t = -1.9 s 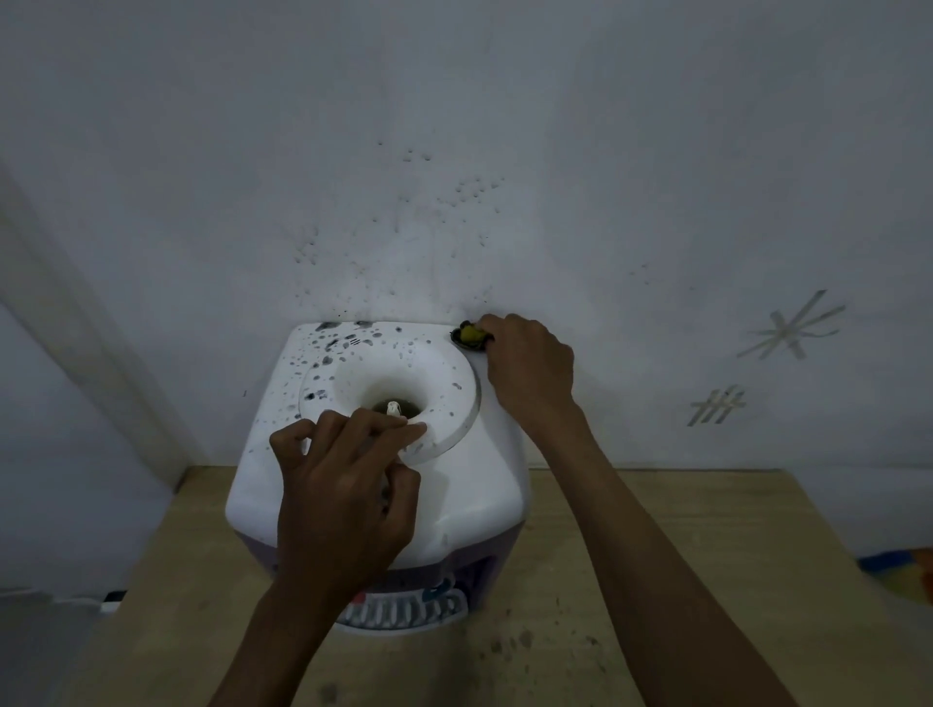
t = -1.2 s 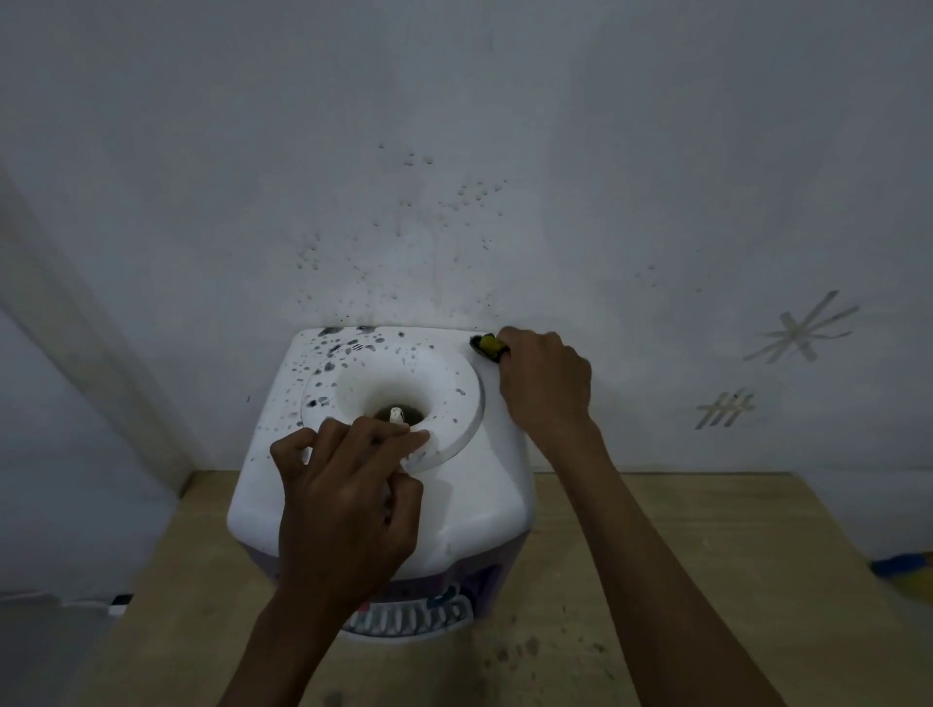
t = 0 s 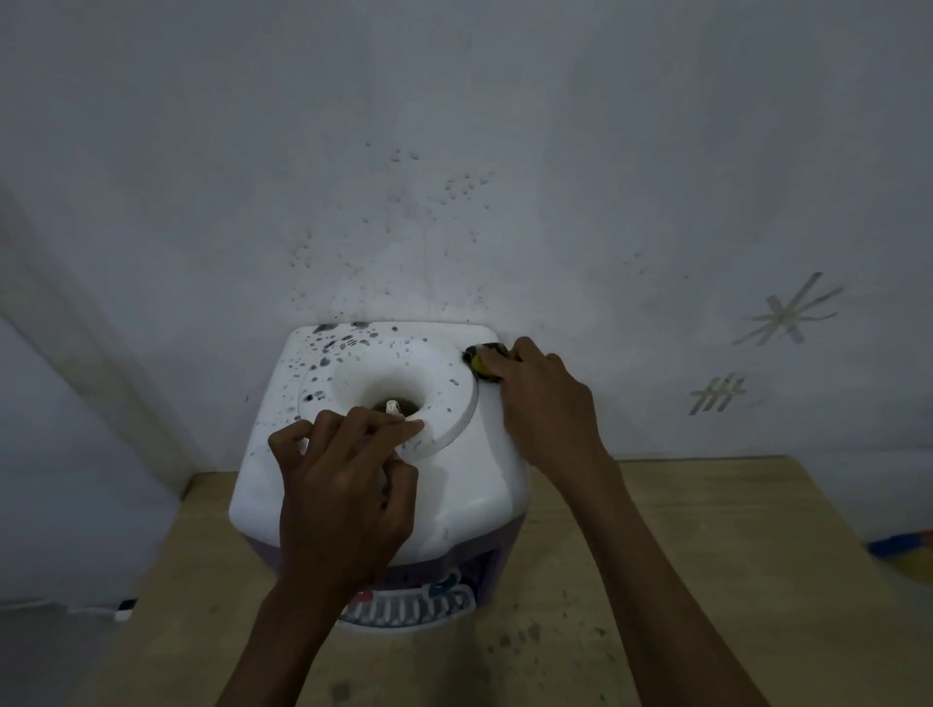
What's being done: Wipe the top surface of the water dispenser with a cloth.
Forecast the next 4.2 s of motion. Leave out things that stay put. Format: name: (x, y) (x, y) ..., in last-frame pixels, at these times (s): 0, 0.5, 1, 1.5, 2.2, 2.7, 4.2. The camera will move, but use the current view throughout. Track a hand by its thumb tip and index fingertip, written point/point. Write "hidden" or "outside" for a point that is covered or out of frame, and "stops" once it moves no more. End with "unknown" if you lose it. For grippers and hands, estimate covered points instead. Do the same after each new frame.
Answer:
black and yellow cloth: (484, 360) (502, 497) (507, 639) outside (267, 585) (459, 501) (394, 511)
left hand: (392, 451)/(412, 430) (369, 459)/(396, 433) (432, 638)/(445, 610) outside/(433, 659) (303, 603)/(258, 577) (443, 557)/(425, 471) (360, 569)/(378, 490)
right hand: (517, 382)/(484, 341) (544, 556)/(494, 491) (512, 606)/(492, 580) (451, 700)/(415, 658) (514, 488)/(486, 516) (548, 369)/(498, 411) (532, 363)/(502, 385)

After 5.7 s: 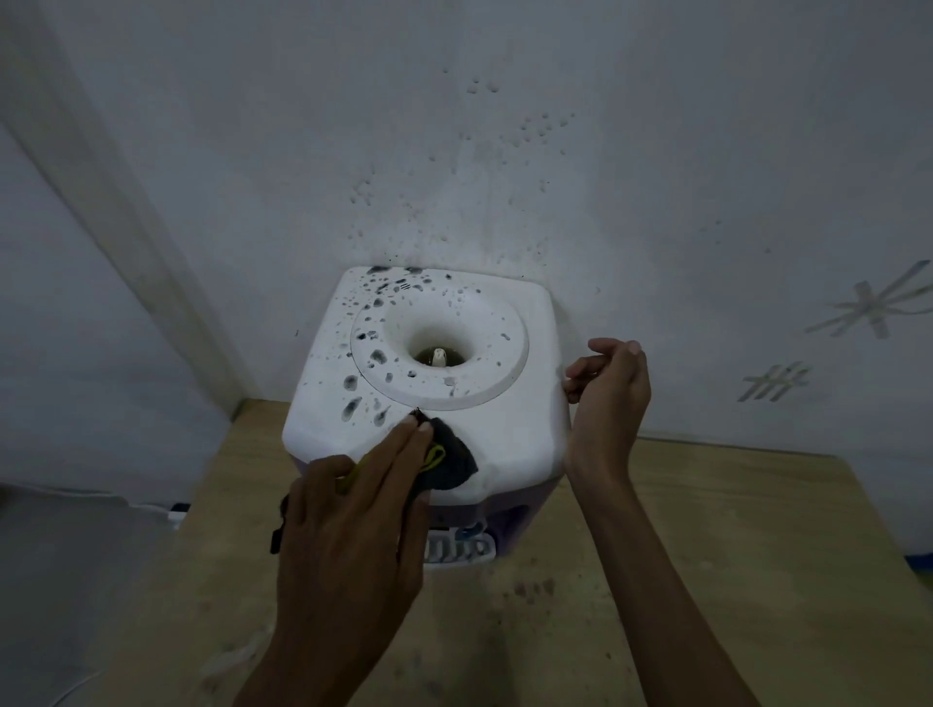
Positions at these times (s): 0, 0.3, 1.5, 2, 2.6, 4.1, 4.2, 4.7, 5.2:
black and yellow cloth: (437, 456) (523, 429) (426, 460) (391, 461) (367, 454) (318, 408) (336, 413) (359, 423) (387, 427)
left hand: (416, 492)/(413, 432) (509, 486)/(507, 415) (368, 543)/(415, 436) (353, 512)/(375, 436) (334, 505)/(345, 432) (296, 444)/(299, 387) (312, 450)/(316, 391) (353, 465)/(333, 402) (361, 455)/(364, 405)
right hand: (630, 352)/(589, 351) (635, 347)/(589, 349) (635, 354)/(593, 351) (635, 354)/(590, 353) (629, 354)/(585, 353) (614, 349)/(572, 359) (607, 346)/(566, 356) stops

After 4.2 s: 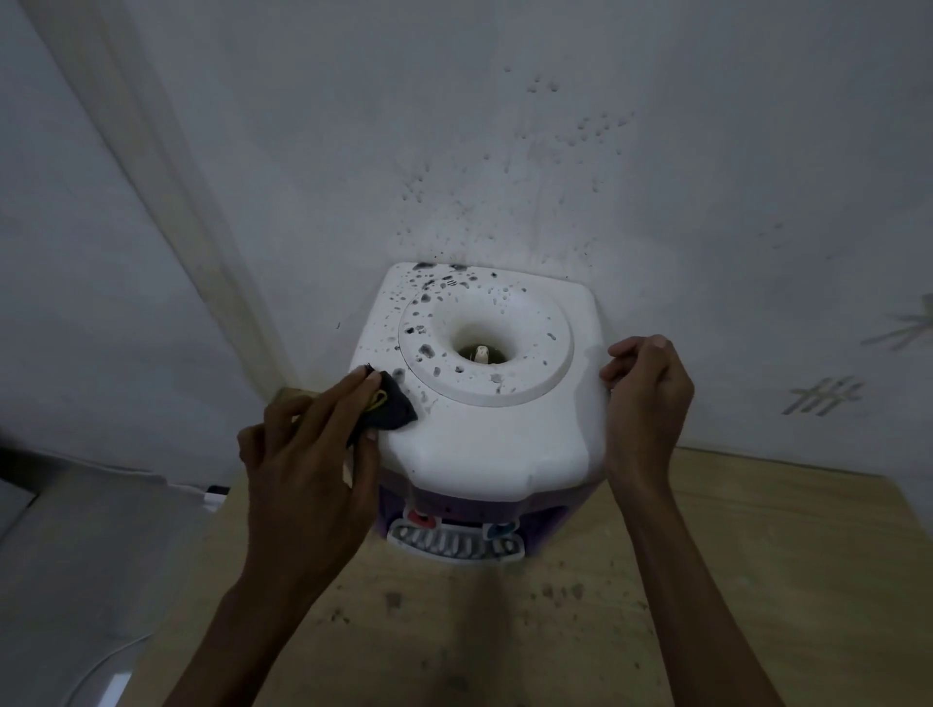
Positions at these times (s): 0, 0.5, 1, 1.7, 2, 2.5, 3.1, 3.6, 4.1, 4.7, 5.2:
black and yellow cloth: (385, 404) (408, 415) (436, 420) (441, 415) (392, 378) (400, 407) (366, 429) (367, 389) (514, 437) (392, 402) (386, 390)
left hand: (361, 438)/(367, 382) (402, 456)/(384, 393) (410, 446)/(414, 398) (417, 448)/(426, 401) (367, 403)/(377, 370) (378, 474)/(380, 403) (347, 478)/(338, 423) (341, 415)/(350, 380) (507, 497)/(523, 425) (368, 434)/(369, 389) (354, 427)/(368, 379)

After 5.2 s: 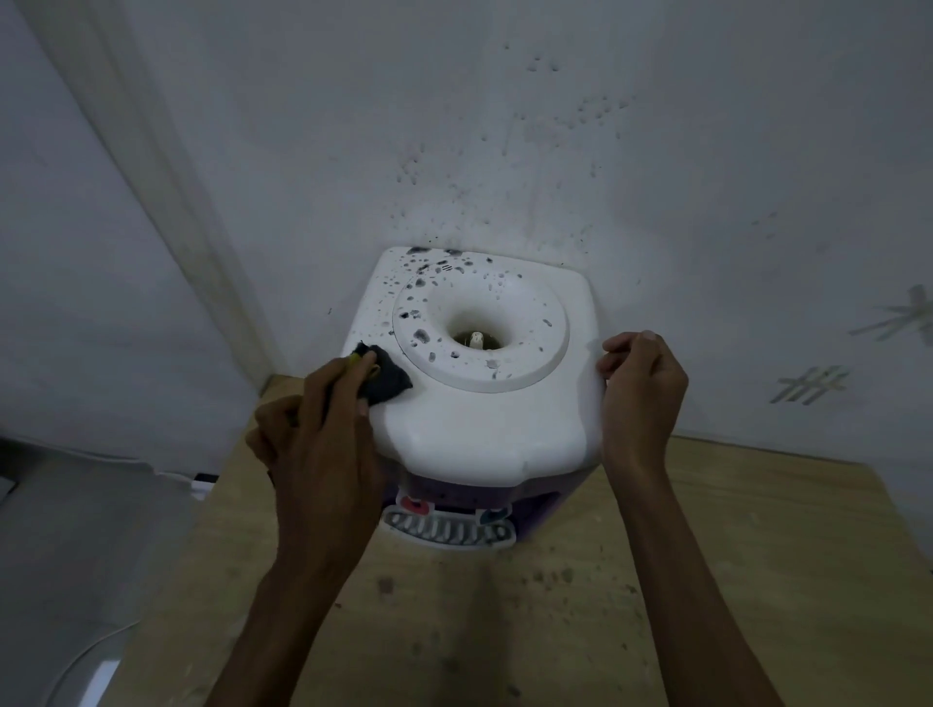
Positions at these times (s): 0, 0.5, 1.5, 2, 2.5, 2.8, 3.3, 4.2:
black and yellow cloth: (380, 375) (406, 397) (415, 380) (372, 340) (375, 321) (364, 375) (370, 375) (393, 343)
left hand: (348, 413)/(362, 364) (373, 442)/(389, 384) (376, 419)/(387, 373) (337, 366)/(348, 331) (344, 341)/(355, 312) (333, 407)/(346, 380) (339, 405)/(356, 376) (379, 357)/(375, 338)
right hand: (643, 348)/(605, 355) (640, 341)/(600, 352) (621, 338)/(585, 351) stops

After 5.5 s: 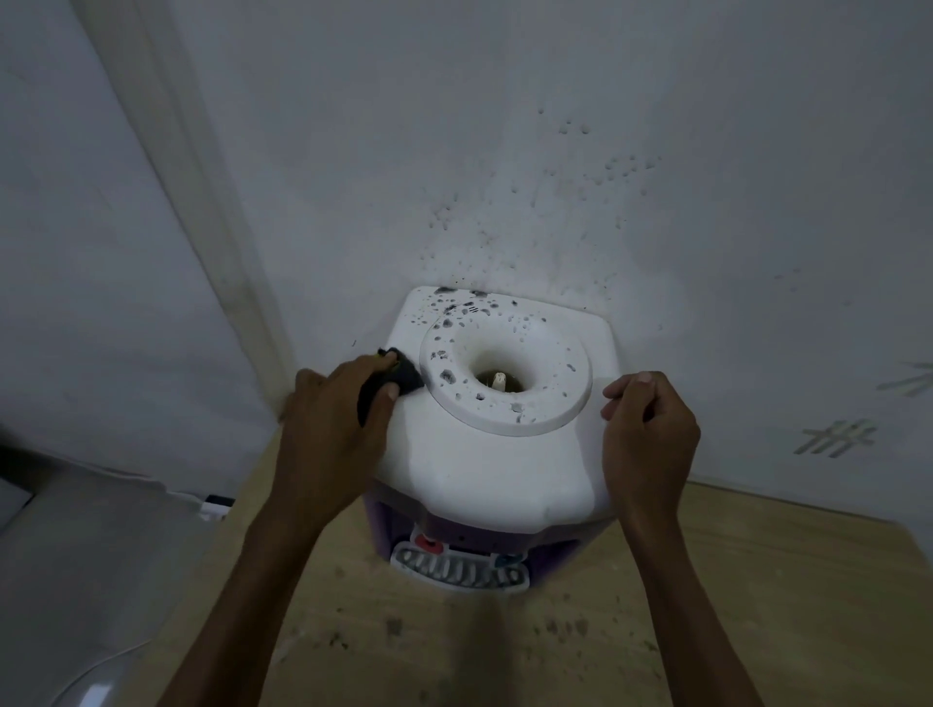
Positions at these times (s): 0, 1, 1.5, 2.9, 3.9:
black and yellow cloth: (394, 376) (403, 305) (398, 331) (413, 357) (440, 296)
left hand: (388, 383)/(395, 362) (402, 312)/(415, 298) (397, 333)/(409, 324) (398, 359)/(420, 336) (437, 289)/(431, 286)

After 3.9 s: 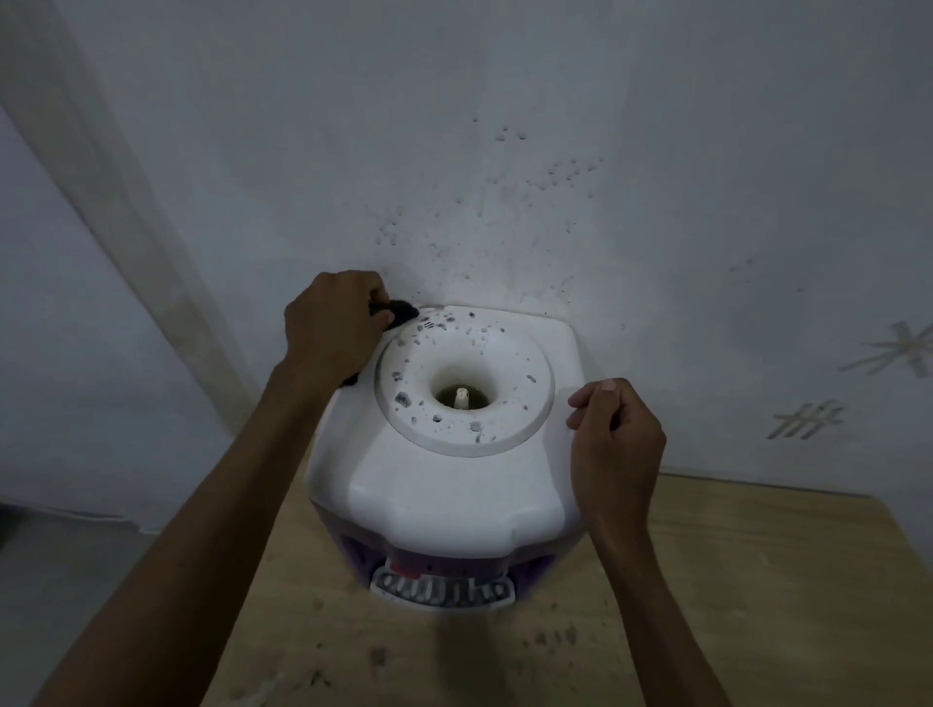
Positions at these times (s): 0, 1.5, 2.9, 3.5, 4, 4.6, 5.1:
black and yellow cloth: (394, 313) (426, 308) (401, 327) (493, 279) (640, 406) (609, 477) (570, 523)
left hand: (389, 307)/(383, 304) (425, 296)/(424, 289) (419, 299)/(410, 293) (556, 302)/(550, 285) (664, 403)/(649, 362) (600, 413)/(580, 362) (548, 413)/(570, 433)
right hand: (612, 391)/(575, 407) (611, 394)/(573, 409) (609, 394)/(574, 410) (612, 391)/(576, 410) (678, 478)/(635, 489) (628, 443)/(615, 428) (620, 459)/(592, 437)

